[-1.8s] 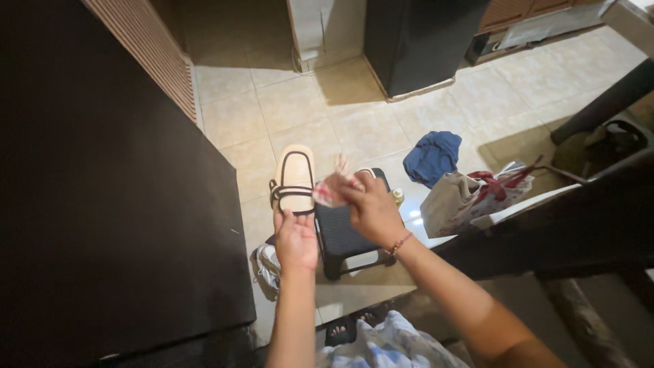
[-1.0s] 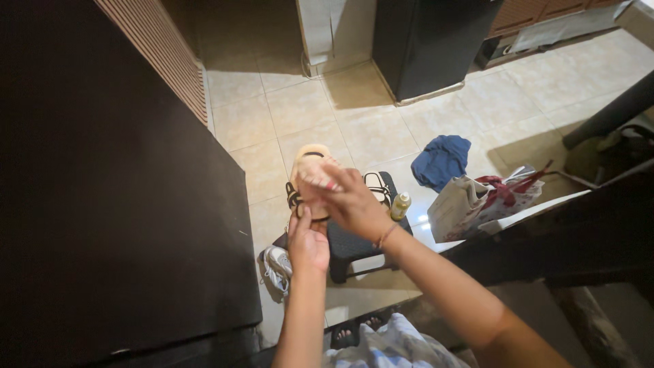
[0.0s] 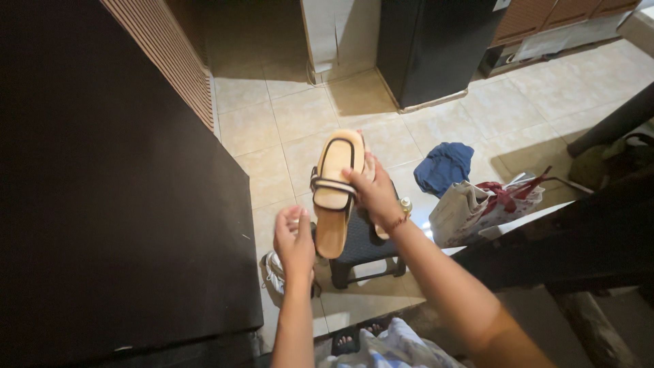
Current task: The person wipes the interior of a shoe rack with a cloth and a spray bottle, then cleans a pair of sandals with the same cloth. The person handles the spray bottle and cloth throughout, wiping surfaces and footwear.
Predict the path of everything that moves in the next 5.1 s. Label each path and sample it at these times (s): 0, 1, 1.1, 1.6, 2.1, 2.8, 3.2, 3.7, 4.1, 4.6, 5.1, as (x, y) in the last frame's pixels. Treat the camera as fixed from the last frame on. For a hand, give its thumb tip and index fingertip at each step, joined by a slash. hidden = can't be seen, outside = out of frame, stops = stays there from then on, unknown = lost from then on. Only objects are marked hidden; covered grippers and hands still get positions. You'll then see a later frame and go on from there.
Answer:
cream mule sandal with black trim: (335, 189) (314, 191) (316, 195) (322, 204) (329, 206) (326, 213) (335, 202) (334, 204) (328, 204) (323, 204) (316, 199)
red and white checked cloth: (367, 164) (322, 189) (324, 189) (329, 172) (331, 166) (324, 186) (347, 161) (348, 159) (351, 161) (343, 156) (343, 175)
left hand: (304, 211)/(299, 208) (309, 211)/(318, 204) (309, 214)/(319, 207) (311, 220)/(321, 216) (316, 219)/(308, 208) (327, 223)/(303, 201) (328, 223)/(305, 204) (317, 220)/(291, 213) (307, 220)/(289, 218) (305, 222)/(294, 221) (302, 225)/(297, 223)
right hand: (347, 169)/(351, 150) (332, 212)/(324, 186) (335, 214)/(324, 187) (341, 193)/(332, 171) (344, 187)/(337, 168) (337, 212)/(324, 197) (357, 182)/(348, 164) (363, 184)/(352, 169) (363, 188)/(353, 175) (355, 168)/(345, 149) (350, 189)/(344, 173)

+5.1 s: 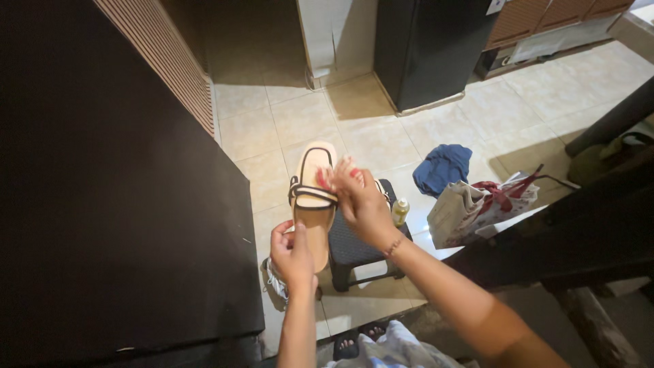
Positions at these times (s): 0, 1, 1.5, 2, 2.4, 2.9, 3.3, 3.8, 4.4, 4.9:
cream mule sandal with black trim: (314, 201) (304, 197) (313, 187) (312, 193) (302, 192) (308, 191) (308, 203) (301, 208) (299, 210) (312, 206)
red and white checked cloth: (337, 176) (337, 191) (343, 194) (342, 200) (327, 177) (308, 182) (305, 174) (323, 203) (336, 230) (345, 204)
left hand: (301, 227)/(295, 226) (293, 218)/(287, 217) (302, 211)/(301, 196) (297, 210)/(309, 198) (299, 210)/(305, 198) (303, 208)/(301, 194) (306, 214)/(310, 202) (287, 215)/(298, 208) (287, 219)/(293, 215) (300, 210)/(308, 204)
right hand: (345, 190)/(338, 174) (328, 211)/(332, 189) (332, 208)/(332, 198) (333, 217)/(336, 200) (334, 206)/(322, 184) (327, 204)/(310, 190) (325, 200)/(300, 183) (334, 230)/(315, 211) (345, 256)/(329, 235) (348, 222)/(336, 202)

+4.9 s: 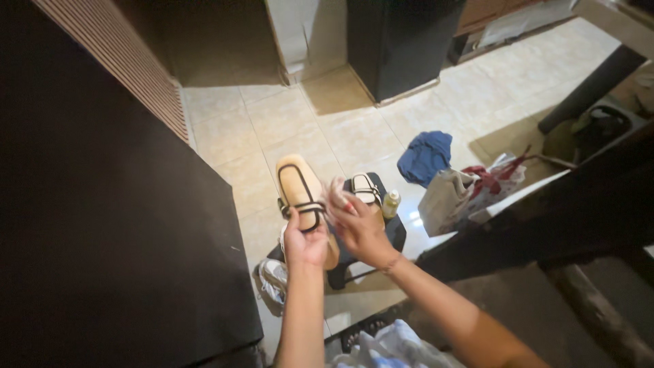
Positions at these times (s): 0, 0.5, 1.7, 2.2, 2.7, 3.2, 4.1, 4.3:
cream mule sandal with black trim: (304, 200) (301, 208) (254, 290) (245, 299) (229, 307) (225, 297) (217, 279) (210, 276)
red and white checked cloth: (337, 198) (342, 144) (247, 215) (221, 250) (205, 257) (219, 236) (221, 223) (224, 254)
left hand: (291, 206)/(300, 199) (296, 217)/(288, 210) (254, 291)/(247, 285) (244, 306)/(240, 301) (222, 306)/(214, 300) (219, 310)/(213, 304) (200, 309)/(207, 285) (184, 316)/(202, 278)
right hand: (341, 216)/(328, 196) (347, 177)/(326, 157) (273, 238)/(235, 230) (261, 257)/(221, 261) (243, 268)/(199, 276) (246, 261)/(210, 251) (255, 247)/(218, 238) (254, 274)/(217, 264)

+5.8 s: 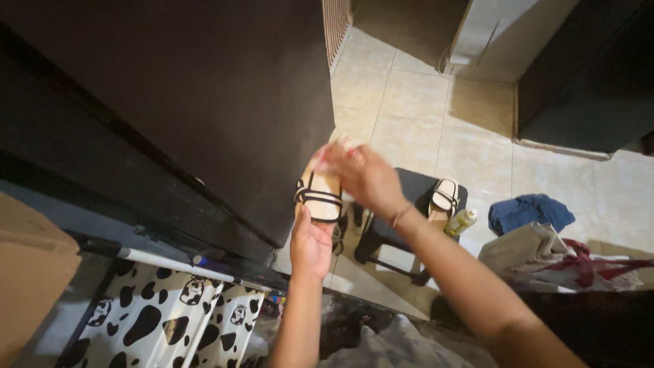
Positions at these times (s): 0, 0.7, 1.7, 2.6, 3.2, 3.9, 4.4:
cream mule sandal with black trim: (319, 194) (311, 205) (314, 210) (314, 209) (325, 185) (323, 186) (320, 182)
red and white checked cloth: (333, 155) (319, 162) (342, 153) (337, 161) (353, 147) (359, 149) (326, 167)
left hand: (303, 207)/(312, 192) (320, 205)/(323, 195) (337, 207)/(341, 207) (330, 207)/(334, 207) (314, 201)/(318, 187) (305, 198)/(312, 191) (310, 198)/(311, 185)
right hand: (337, 176)/(325, 153) (333, 183)/(320, 161) (350, 181)/(329, 166) (348, 179)/(334, 170) (358, 171)/(340, 156) (360, 178)/(345, 158) (348, 189)/(327, 167)

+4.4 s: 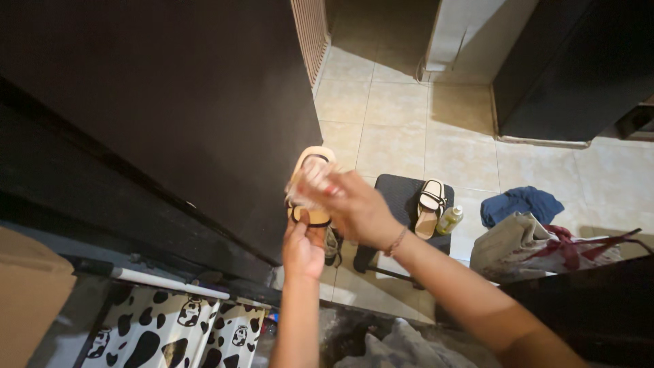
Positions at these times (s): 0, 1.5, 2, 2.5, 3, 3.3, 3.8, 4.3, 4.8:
cream mule sandal with black trim: (311, 196) (318, 217) (315, 216) (315, 212) (314, 211) (315, 207) (305, 195) (305, 192) (300, 192)
red and white checked cloth: (315, 181) (319, 171) (319, 175) (316, 184) (317, 179) (325, 169) (329, 193) (324, 197) (314, 192)
left hand: (302, 213)/(303, 200) (320, 219)/(321, 204) (315, 212)/(319, 202) (311, 213)/(312, 199) (311, 215)/(317, 204) (309, 215)/(311, 199) (293, 218)/(299, 208) (294, 216)/(302, 206) (292, 217)/(297, 205)
right hand: (337, 201)/(315, 181) (326, 193)/(307, 179) (330, 193)/(314, 174) (327, 208)/(313, 189) (332, 201)/(316, 184) (340, 192)/(318, 170) (329, 225)/(315, 201) (328, 227)/(308, 203) (321, 221)/(299, 203)

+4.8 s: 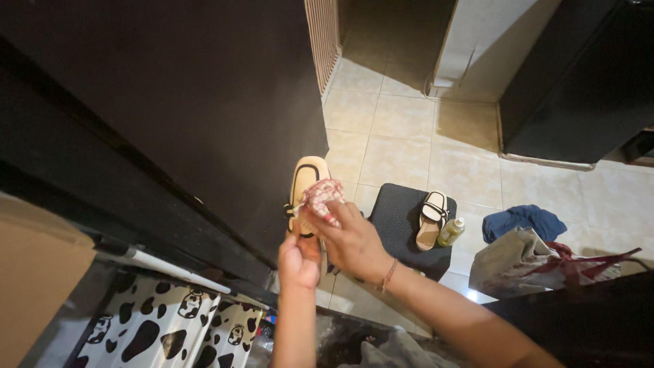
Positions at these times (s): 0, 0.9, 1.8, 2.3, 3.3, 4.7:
cream mule sandal with black trim: (306, 199) (306, 202) (307, 209) (316, 207) (312, 194) (295, 185)
red and white checked cloth: (321, 200) (302, 197) (315, 172) (350, 147) (345, 170) (335, 178)
left hand: (296, 224)/(301, 213) (297, 225)/(302, 216) (297, 224)/(301, 212) (304, 225)/(303, 212) (296, 216)/(299, 206) (281, 206)/(286, 194)
right hand: (326, 230)/(306, 210) (318, 219)/(306, 201) (332, 201)/(301, 180) (341, 179)/(332, 158) (349, 208)/(334, 182) (344, 205)/(345, 167)

